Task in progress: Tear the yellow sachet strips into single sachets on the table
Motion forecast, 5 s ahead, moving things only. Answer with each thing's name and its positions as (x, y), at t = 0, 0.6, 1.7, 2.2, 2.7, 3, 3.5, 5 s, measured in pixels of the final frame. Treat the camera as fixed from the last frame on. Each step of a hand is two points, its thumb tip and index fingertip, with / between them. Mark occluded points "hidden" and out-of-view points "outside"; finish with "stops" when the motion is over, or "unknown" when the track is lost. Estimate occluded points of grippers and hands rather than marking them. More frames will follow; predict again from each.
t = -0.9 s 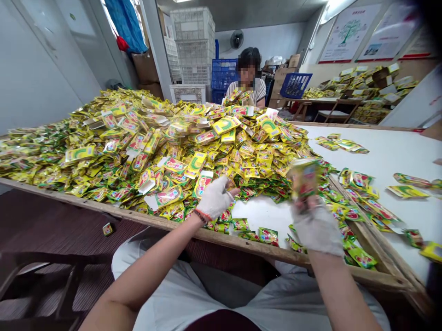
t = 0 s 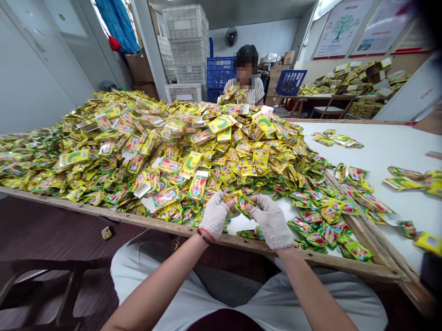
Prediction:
yellow packet with white flap: (198, 186) (198, 186) (233, 217) (237, 214) hidden hidden hidden hidden
yellow packet with white flap: (164, 198) (164, 198) (164, 198) (164, 198) (164, 198) (164, 198) (164, 198) (209, 201)
bunch of yellow-green sachets: (240, 203) (246, 202) (248, 214) hidden hidden hidden hidden hidden
bunch of yellow-green sachets: hidden hidden hidden hidden hidden hidden (212, 193) (224, 212)
left hand: (236, 198)/(230, 198) (242, 198)/(240, 201) (227, 227)/(232, 205) (231, 225)/(236, 202) (219, 201)/(219, 194) (211, 191)/(205, 189) (212, 192)/(209, 191) (205, 194)/(199, 184)
right hand: (248, 203)/(249, 203) (243, 205)/(246, 198) (245, 212)/(241, 207) (250, 214)/(244, 213) unknown

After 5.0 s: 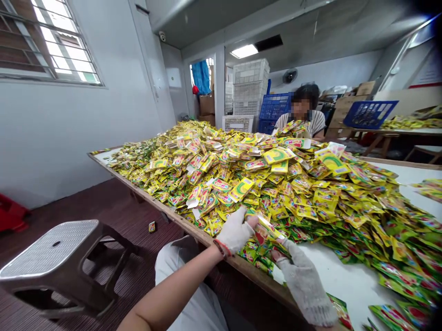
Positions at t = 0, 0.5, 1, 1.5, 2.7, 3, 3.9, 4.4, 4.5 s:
yellow packet with white flap: (261, 230) (270, 247) (279, 258) (287, 259) outside hidden hidden hidden hidden
bunch of yellow-green sachets: (275, 248) (291, 255) (296, 265) (299, 264) hidden hidden hidden hidden hidden
left hand: (259, 221)/(250, 209) (262, 256)/(265, 235) (271, 267)/(276, 244) (272, 265)/(281, 242) (257, 222)/(254, 217) (248, 223)/(248, 215) (274, 235)/(260, 223) unknown
right hand: (274, 251)/(272, 240) (292, 251)/(289, 247) (294, 260)/(288, 256) (301, 260)/(297, 256) (434, 268)/(391, 247) (307, 232)/(302, 230) (288, 237)/(283, 231) (292, 234)/(286, 225) (290, 234)/(284, 227)

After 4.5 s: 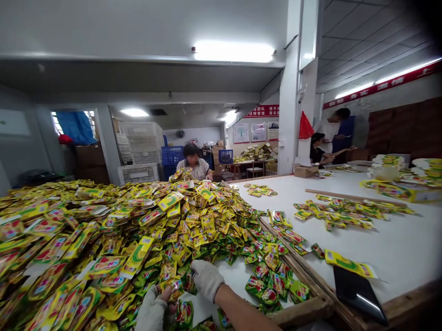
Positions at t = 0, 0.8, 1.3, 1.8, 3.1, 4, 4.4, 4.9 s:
yellow packet with green arc: (137, 257) (137, 257) (137, 257) (137, 257) (137, 257) (137, 257) (138, 259) (144, 272)
bunch of yellow-green sachets: (173, 290) (174, 291) (175, 290) (176, 290) (192, 277) (182, 290) (191, 281) (191, 288)
left hand: (177, 285)/(166, 288) (175, 284)/(166, 293) (176, 284)/(167, 292) (175, 284)/(166, 292) (164, 284)/(159, 288) (181, 289)/(176, 287) (167, 264)/(161, 260) (157, 265)/(142, 258)
right hand: (195, 275)/(190, 271) (197, 279)/(190, 274) (196, 280)/(190, 273) (195, 280)/(190, 275) (192, 271)/(196, 275) (183, 284)/(183, 277) (187, 275)/(188, 274) unknown

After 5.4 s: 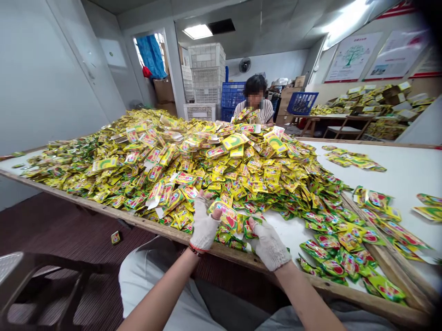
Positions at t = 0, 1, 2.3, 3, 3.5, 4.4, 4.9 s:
yellow packet with green arc: (225, 216) (239, 233) (242, 232) hidden hidden hidden hidden
yellow packet with red label: (185, 179) (185, 179) (185, 179) (185, 179) (185, 179) (189, 175) (233, 226)
bunch of yellow-green sachets: hidden hidden hidden hidden (234, 210) (253, 217) (253, 218)
left hand: (224, 208)/(205, 190) (239, 243)/(234, 223) (243, 234)/(235, 220) (230, 203)/(231, 202) (235, 208)/(233, 209) (193, 184)/(200, 179) (229, 230)/(229, 206)
right hand: (251, 218)/(246, 224) (255, 227)/(253, 223) (253, 230)/(252, 238) (265, 209)/(270, 216) (258, 214)/(264, 222) (251, 213)/(250, 212) (248, 213)/(245, 211)

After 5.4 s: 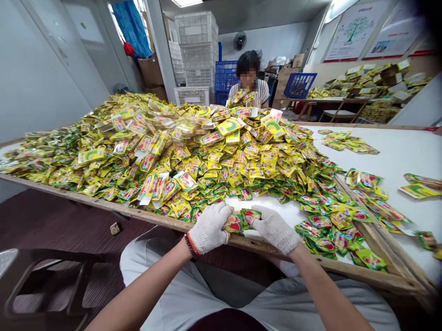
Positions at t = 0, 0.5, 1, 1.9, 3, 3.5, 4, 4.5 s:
yellow packet with red label: (233, 222) (240, 221) (240, 213) hidden hidden hidden hidden hidden
bunch of yellow-green sachets: hidden hidden hidden hidden (223, 198) (223, 198) (237, 203) (243, 201)
left hand: (226, 231)/(233, 210) (230, 230)/(237, 208) (241, 222)/(236, 205) (224, 190)/(223, 187) (225, 200)/(217, 197) (222, 196)/(217, 195) (238, 202)/(231, 202) (199, 191)/(195, 183)
right hand: (247, 215)/(246, 212) (249, 214)/(250, 219) (247, 216)/(250, 227) (234, 194)/(230, 192) (258, 199)/(259, 206) (242, 188)/(245, 192) (242, 200)/(242, 198) (242, 200)/(242, 194)

